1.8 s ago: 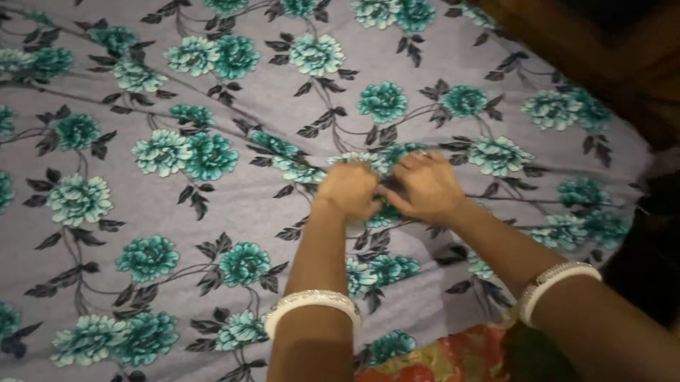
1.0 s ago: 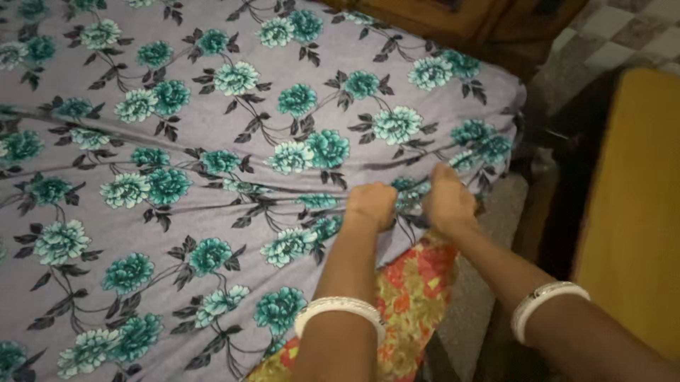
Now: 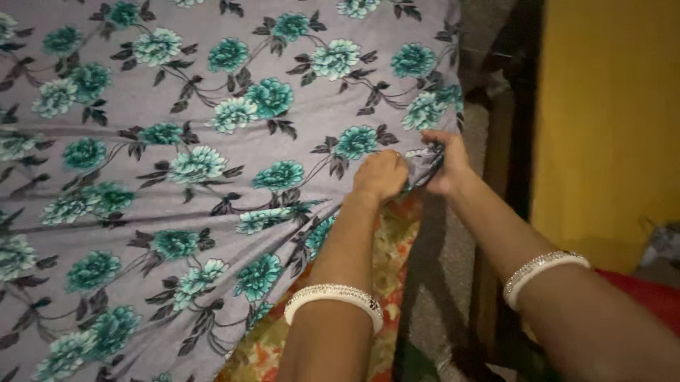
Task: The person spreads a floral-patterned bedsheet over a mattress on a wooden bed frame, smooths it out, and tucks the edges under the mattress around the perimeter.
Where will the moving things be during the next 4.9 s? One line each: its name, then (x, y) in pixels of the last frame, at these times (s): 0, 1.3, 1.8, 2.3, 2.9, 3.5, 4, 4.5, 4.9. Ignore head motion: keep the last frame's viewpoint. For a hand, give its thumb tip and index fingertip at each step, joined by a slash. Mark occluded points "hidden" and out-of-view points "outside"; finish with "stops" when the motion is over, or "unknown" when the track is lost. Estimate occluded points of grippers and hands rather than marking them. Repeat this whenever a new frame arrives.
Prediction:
lilac bedsheet with teal flowers: (181, 138) (151, 167) (107, 181) (40, 188) outside outside outside outside outside
left hand: (403, 162)/(396, 166) (290, 219)/(280, 207) (221, 202)/(218, 197) (231, 205)/(211, 192) (208, 325)/(196, 316) outside outside outside outside
right hand: (428, 133)/(425, 139) (313, 239)/(309, 230) (258, 198)/(263, 205) (244, 158)/(245, 158) (195, 186)/(187, 170) (262, 332)/(244, 316) (349, 366)/(376, 318) outside outside

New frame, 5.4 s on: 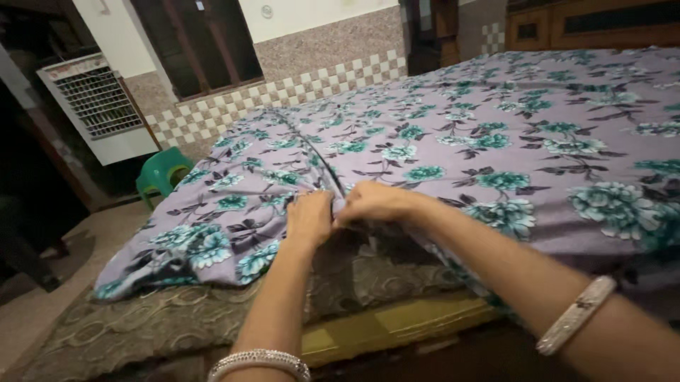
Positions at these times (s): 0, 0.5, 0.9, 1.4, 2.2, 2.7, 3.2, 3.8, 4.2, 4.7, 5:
lilac bedsheet with teal flowers: (398, 149) (421, 154) (428, 163) (395, 166) (318, 200) (355, 196) (331, 196) (310, 197) (311, 197) (310, 195) (294, 201)
left hand: (331, 220)/(329, 198) (312, 208)/(321, 179) (308, 232)/(307, 229) (226, 268)/(238, 242) (92, 340)/(89, 330) (165, 259)/(149, 264) (147, 268)/(144, 267) (89, 265)/(84, 265) (96, 278)/(94, 281) (72, 257)/(66, 259) (28, 308)/(5, 304)
right hand: (341, 224)/(351, 224) (339, 215)/(326, 177) (383, 217)/(377, 190) (304, 250)/(299, 233) (135, 286)/(172, 291) (197, 269)/(220, 250) (170, 273)/(203, 249) (144, 260)/(155, 250) (141, 308)/(160, 284) (149, 287)/(158, 279) (169, 308)/(177, 282)

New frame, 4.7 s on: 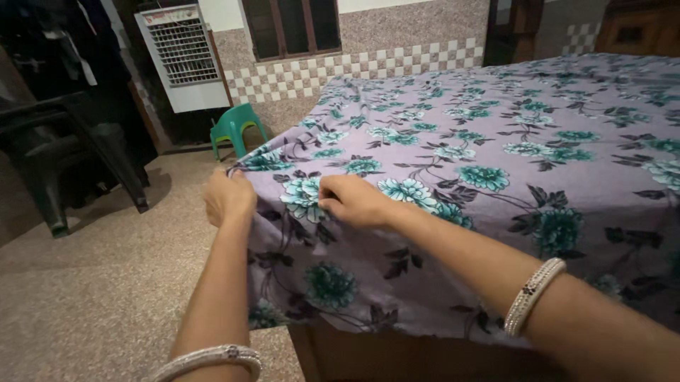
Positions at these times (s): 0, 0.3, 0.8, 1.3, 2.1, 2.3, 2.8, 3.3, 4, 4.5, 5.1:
lilac bedsheet with teal flowers: (473, 143) (459, 147) (459, 154) (485, 148) (499, 133) (497, 143) (483, 150) (468, 157) (429, 175) (453, 158) (453, 158)
left hand: (242, 174)/(232, 176) (207, 210)/(189, 204) (267, 212)/(251, 209) (320, 204)/(319, 197) (341, 205)/(340, 201) (339, 212)/(339, 207) (353, 232)/(353, 238) (323, 205)/(323, 193) (223, 225)/(220, 216) (257, 153)/(252, 145) (269, 84)/(268, 83)
right hand: (322, 204)/(325, 201) (338, 225)/(342, 205) (355, 226)/(352, 221) (384, 224)/(382, 219) (475, 172)/(470, 167) (481, 163)/(474, 156) (426, 245)/(425, 227) (398, 219)/(399, 213) (318, 206)/(309, 187) (313, 134)/(313, 131) (372, 51)/(368, 59)

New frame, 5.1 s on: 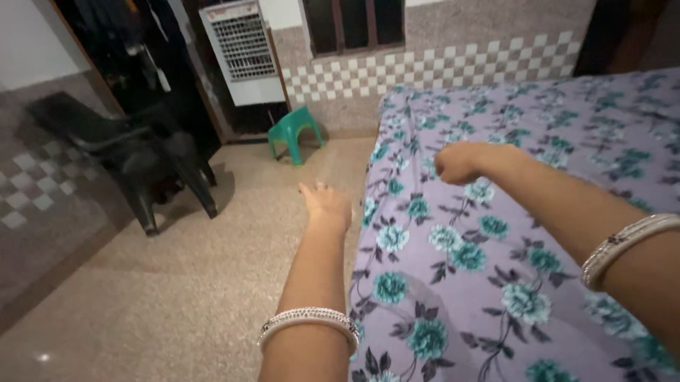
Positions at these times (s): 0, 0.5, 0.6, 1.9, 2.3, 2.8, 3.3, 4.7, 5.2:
lilac bedsheet with teal flowers: (521, 212) (521, 212) (521, 212) (521, 212) (521, 212) (521, 212) (521, 212) (627, 157) (595, 132)
left hand: (341, 211)/(339, 201) (361, 153)/(359, 149) (367, 147)/(366, 143) (416, 62)/(425, 57) (436, 40)/(446, 36) (463, 43)/(475, 37) (486, 54)/(497, 53) (520, 135)/(535, 121) (497, 118)/(508, 117)
right hand: (448, 176)/(442, 174) (500, 134)/(487, 133) (498, 129)/(485, 131) (520, 63)/(523, 61) (546, 37)/(547, 42) (549, 46)/(556, 47) (533, 65)/(537, 71) (518, 134)/(537, 128) (493, 119)/(499, 124)

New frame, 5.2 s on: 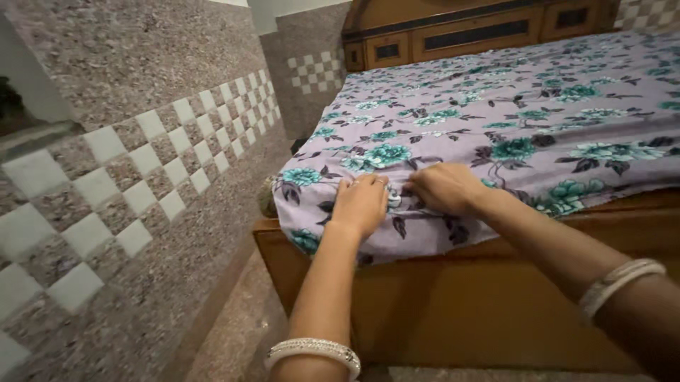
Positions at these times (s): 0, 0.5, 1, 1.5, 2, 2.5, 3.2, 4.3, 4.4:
lilac bedsheet with teal flowers: (489, 127) (472, 130) (472, 129) (455, 134) (445, 135) (452, 131) (451, 139) (486, 129) (475, 127)
left hand: (383, 191)/(384, 181) (293, 202)/(272, 185) (260, 190)/(261, 192) (254, 203)/(247, 207) (217, 211)/(222, 214) (285, 205)/(256, 219) (237, 235)/(223, 240) (507, 167)/(506, 164) (511, 176)/(512, 173)
right hand: (406, 190)/(418, 192) (346, 218)/(358, 205) (314, 226)/(316, 219) (316, 217)/(321, 209) (319, 243)/(316, 228) (362, 228)/(351, 222) (332, 234)/(335, 231) (548, 179)/(537, 168) (552, 178)/(542, 168)

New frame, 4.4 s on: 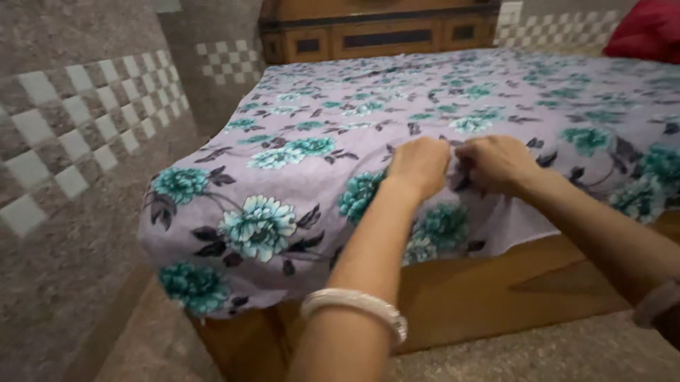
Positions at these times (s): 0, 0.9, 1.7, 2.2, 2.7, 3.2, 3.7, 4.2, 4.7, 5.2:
lilac bedsheet with teal flowers: (414, 122) (438, 130) (443, 133) (430, 124) (379, 117) (361, 122) (380, 118) (381, 110) (378, 102) (381, 85)
left hand: (439, 167)/(440, 165) (528, 169)/(513, 148) (545, 182)/(541, 186) (363, 177)/(368, 173) (185, 165)/(172, 146) (178, 178)/(170, 172) (223, 175)/(205, 176) (213, 187)/(214, 176) (182, 120)/(186, 112) (172, 141)/(180, 138)
right hand: (475, 169)/(467, 160) (566, 155)/(561, 151) (595, 179)/(596, 176) (408, 171)/(405, 159) (259, 186)/(262, 171) (218, 199)/(225, 183) (356, 182)/(359, 170) (370, 157)/(364, 154) (378, 91)/(380, 84) (358, 135)/(375, 128)

